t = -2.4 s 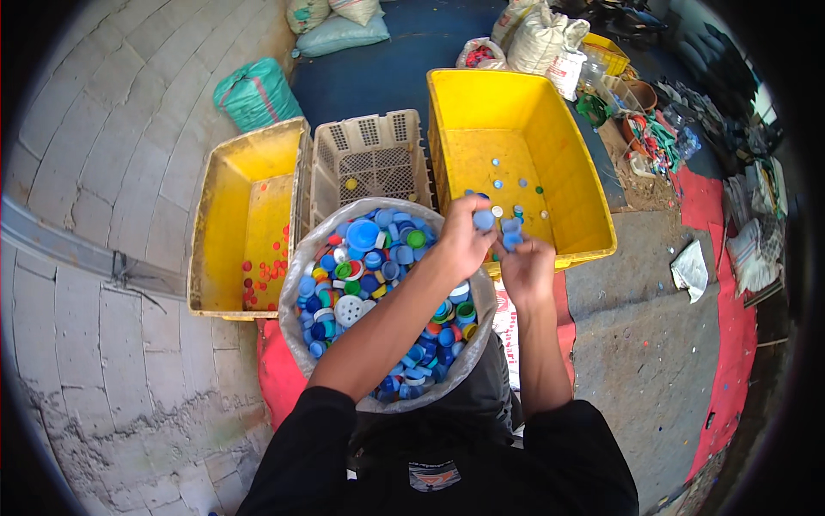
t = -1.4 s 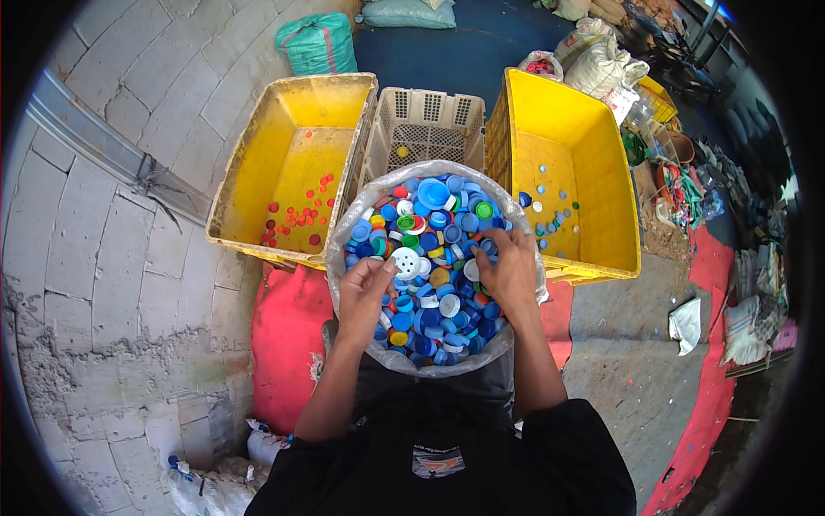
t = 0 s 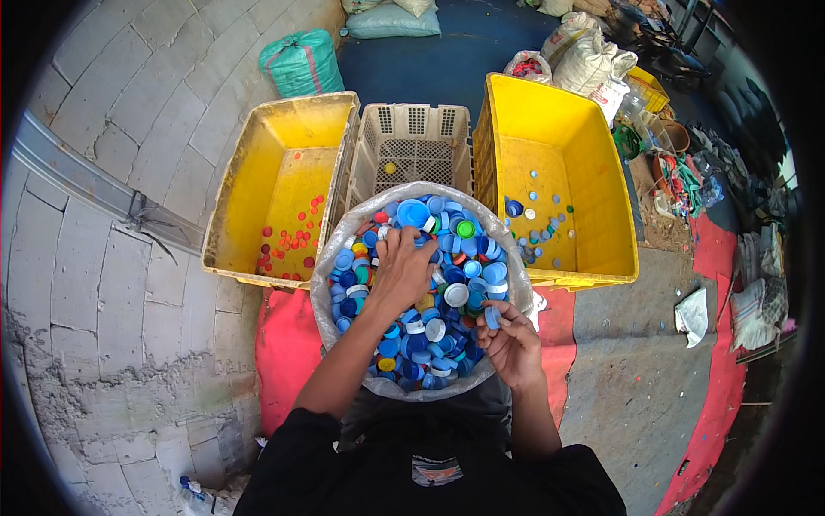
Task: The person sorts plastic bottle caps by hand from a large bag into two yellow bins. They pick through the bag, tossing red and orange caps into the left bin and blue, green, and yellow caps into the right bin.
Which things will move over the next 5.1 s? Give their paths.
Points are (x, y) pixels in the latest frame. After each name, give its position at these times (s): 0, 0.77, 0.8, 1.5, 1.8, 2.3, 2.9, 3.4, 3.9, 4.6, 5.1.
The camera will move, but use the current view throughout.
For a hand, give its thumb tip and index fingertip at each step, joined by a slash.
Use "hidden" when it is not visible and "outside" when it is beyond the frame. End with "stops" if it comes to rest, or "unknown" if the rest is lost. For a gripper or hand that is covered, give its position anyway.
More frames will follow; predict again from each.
handful of blue caps: (492, 317) (496, 289) (497, 288) (499, 265) (542, 288) (535, 311) (562, 253) hidden hidden hidden hidden
handful of light blue caps: hidden (410, 275) (405, 280) (418, 302) (447, 285) (493, 257) (541, 226) hidden hidden hidden hidden
left hand: (432, 269)/(435, 246) (401, 269)/(419, 259) (391, 277)/(412, 264) (444, 295)/(440, 296) (498, 279)/(481, 267) (502, 275)/(484, 265) (543, 208)/(549, 214) (433, 199)/(446, 196) (362, 298)/(363, 307) (392, 358)/(382, 338) (399, 361)/(387, 339)
right hand: (504, 319)/(489, 303) (505, 305)/(509, 286) (507, 299)/(511, 278) (496, 281)/(505, 260) (544, 290)/(540, 286) (544, 304)/(536, 299) (582, 255)/(573, 238) (559, 276)/(573, 256) (432, 324)/(439, 307) (413, 320)/(427, 305) (457, 320)/(449, 312)

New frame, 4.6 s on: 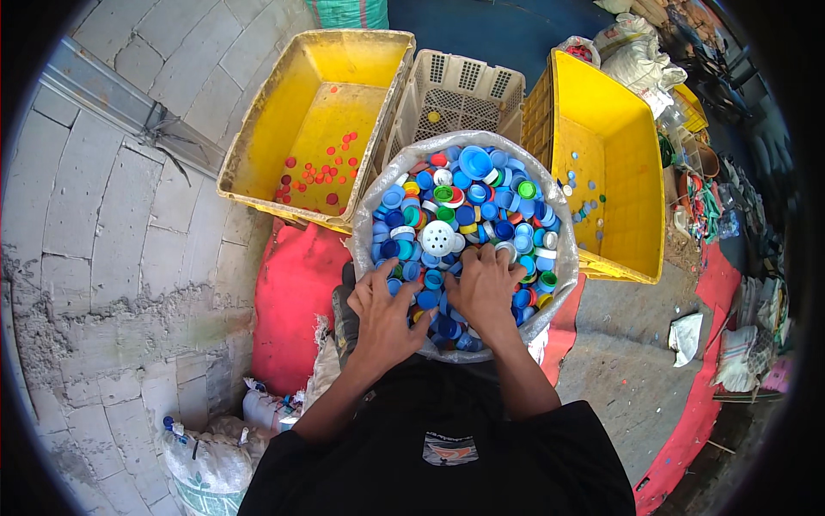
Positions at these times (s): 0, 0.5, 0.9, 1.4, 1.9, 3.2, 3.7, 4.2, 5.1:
handful of blue caps: hidden (499, 280) (497, 306) (479, 289) (461, 273) (489, 285) (607, 212) hidden hidden
handful of blue caps: hidden hidden (413, 292) (346, 298) (370, 307) (411, 276) (596, 196) hidden hidden
left hand: (427, 313)/(420, 290) (431, 317)/(423, 291) (424, 302)/(411, 280) (354, 305)/(347, 278) (392, 302)/(383, 281) (392, 262)/(425, 249) (600, 175)/(596, 180) (443, 204)/(450, 206) (388, 246)/(394, 243)
right hand: (452, 276)/(469, 261) (509, 283)/(499, 273) (509, 288)/(494, 274) (420, 288)/(421, 265) (430, 276)/(434, 253) (509, 297)/(489, 255) (604, 228)/(606, 211) (557, 278)/(573, 257) (464, 270)/(483, 253)

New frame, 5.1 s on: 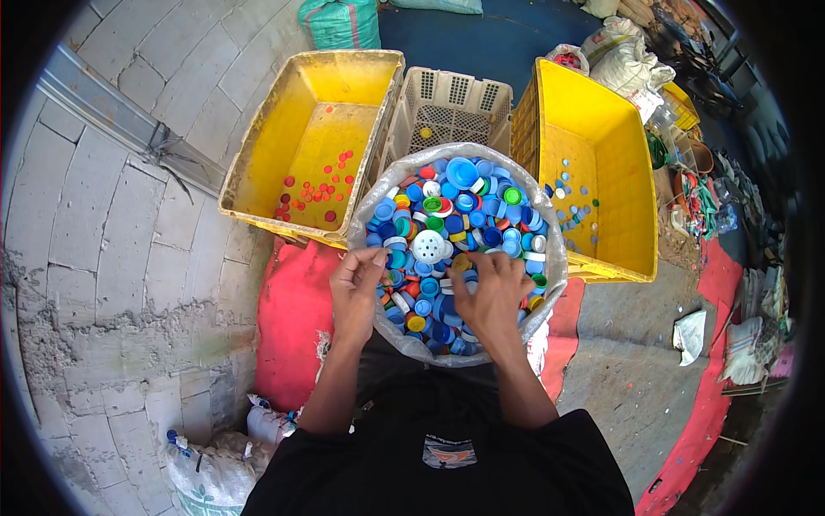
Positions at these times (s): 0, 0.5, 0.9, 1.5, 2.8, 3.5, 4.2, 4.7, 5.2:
white perforated cap: (429, 246) (429, 246) (526, 254) (554, 308) (511, 296) (501, 312) (533, 322) (594, 303) (613, 224)
handful of white caps: hidden hidden (493, 261) (491, 261) hidden (393, 238) (469, 280) (548, 265) (581, 207)
white bottle cap: hidden hidden hidden hidden (488, 284) (478, 299) (532, 295) (591, 274) (608, 217)
left hand: (380, 255)/(386, 252) (397, 271)/(398, 264) (458, 277)/(451, 256) (486, 276)/(501, 247) (394, 240)/(375, 245) (408, 243)/(379, 249) (463, 259)/(487, 255) (543, 238)/(557, 247) (570, 164)/(564, 191)
right hand: (455, 276)/(473, 259) (421, 259)/(453, 245) (516, 272)/(536, 238) (566, 304)/(553, 278) (476, 294)/(500, 281) (465, 311)/(488, 295) (532, 298)/(524, 283) (620, 298)/(599, 268) (623, 244)/(614, 220)

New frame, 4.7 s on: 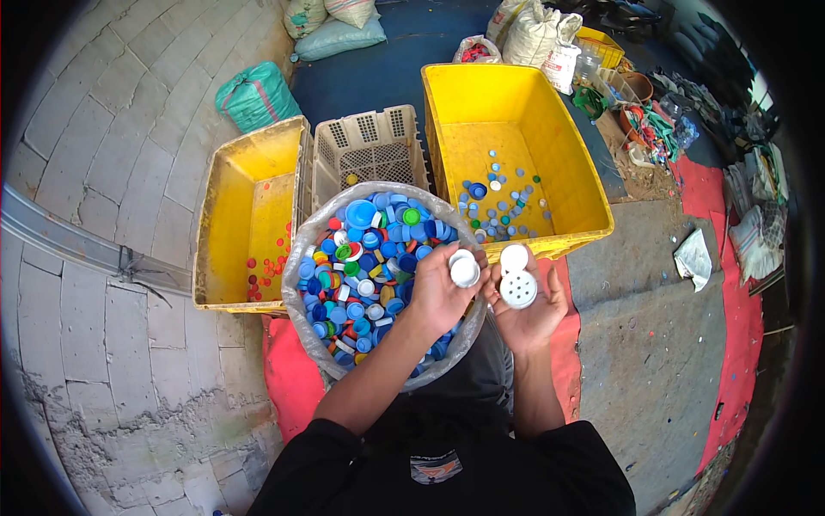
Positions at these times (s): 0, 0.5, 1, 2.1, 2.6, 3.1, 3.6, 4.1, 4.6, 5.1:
white perforated cap: (518, 289) (528, 199) hidden hidden hidden hidden hidden hidden hidden hidden
handful of white caps: (463, 268) (484, 198) hidden hidden hidden hidden hidden hidden hidden hidden
white bottle cap: (514, 259) (526, 192) hidden hidden hidden hidden hidden hidden hidden hidden
white bottle cap: hidden hidden hidden hidden hidden hidden (356, 252) (392, 290) (382, 291) (382, 291)
handful of red and yellow caps: hidden hidden hidden hidden hidden hidden hidden (390, 276) (415, 309) (416, 309)
left hand: (452, 245)/(471, 247) (452, 163)/(470, 188) (335, 270)/(356, 268) (363, 318)/(367, 314) (365, 316)/(368, 312) (359, 317)/(362, 313) (350, 314)/(355, 309) (336, 299)/(329, 291) (332, 292)/(336, 262) (335, 282)/(328, 264)
right hand: (555, 270)/(521, 250) (547, 213)/(537, 192) (505, 267)/(513, 247) (428, 305)/(425, 288) (408, 277)/(407, 262) (359, 259)/(371, 246) (355, 261)/(360, 251) (395, 264)/(390, 262) (420, 269)/(418, 257) (422, 322)/(406, 294)

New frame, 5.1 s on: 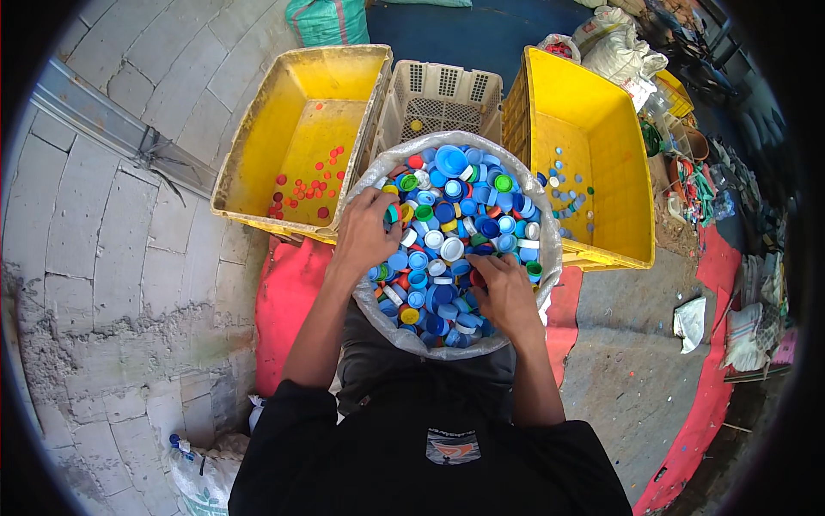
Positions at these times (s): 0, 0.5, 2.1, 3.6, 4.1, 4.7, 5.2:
handful of red and orange caps: hidden (394, 217) hidden (358, 273) (375, 288) (398, 297) (423, 306)
handful of red and yellow caps: (477, 277) (490, 270) (487, 241) hidden (433, 279) (457, 271) (468, 280)
left hand: (396, 223)/(396, 202) (408, 228)/(400, 208) (391, 226)/(402, 206) (356, 247)/(362, 248) (382, 255)/(395, 268) (404, 266)/(415, 275) (435, 273)/(444, 284)
right hand: (478, 292)/(472, 259) (481, 279)/(488, 256) (488, 244)/(484, 240) (421, 321)/(417, 310) (421, 303)/(425, 268) (447, 288)/(457, 253) (451, 302)/(460, 269)

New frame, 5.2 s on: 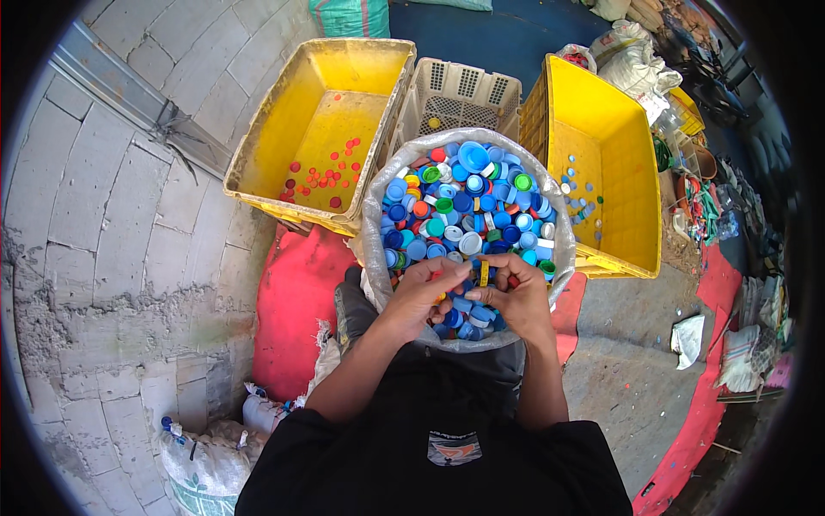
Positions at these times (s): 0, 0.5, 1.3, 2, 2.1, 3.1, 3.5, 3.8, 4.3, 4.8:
handful of red and orange caps: (440, 297) (386, 255) hidden hidden hidden hidden hidden hidden hidden hidden
handful of red and yellow caps: (485, 273) (464, 269) hidden hidden hidden hidden hidden hidden hidden hidden
wide white cap: hidden hidden hidden hidden hidden (518, 262) (514, 303) (515, 326) (519, 315) (506, 306)
light blue cap: hidden hidden hidden hidden hidden hidden hidden hidden (392, 237) (370, 271)
left hand: (454, 263)/(461, 276) (359, 234)/(392, 228) (298, 178)/(321, 175) (399, 237)/(410, 239) (393, 239)/(402, 238) (326, 269)/(325, 251) (371, 265)/(366, 241) (419, 265)/(413, 234) (404, 253)/(397, 223) (381, 277)/(384, 256)
right hand: (466, 294)/(477, 262) (477, 252)/(456, 236) (411, 176)/(414, 152) (500, 273)/(508, 266) (487, 266)/(500, 250) (527, 281)/(511, 251) (541, 284)/(523, 286) (544, 297)/(529, 308) (533, 283)/(526, 294) (460, 258)/(470, 250)

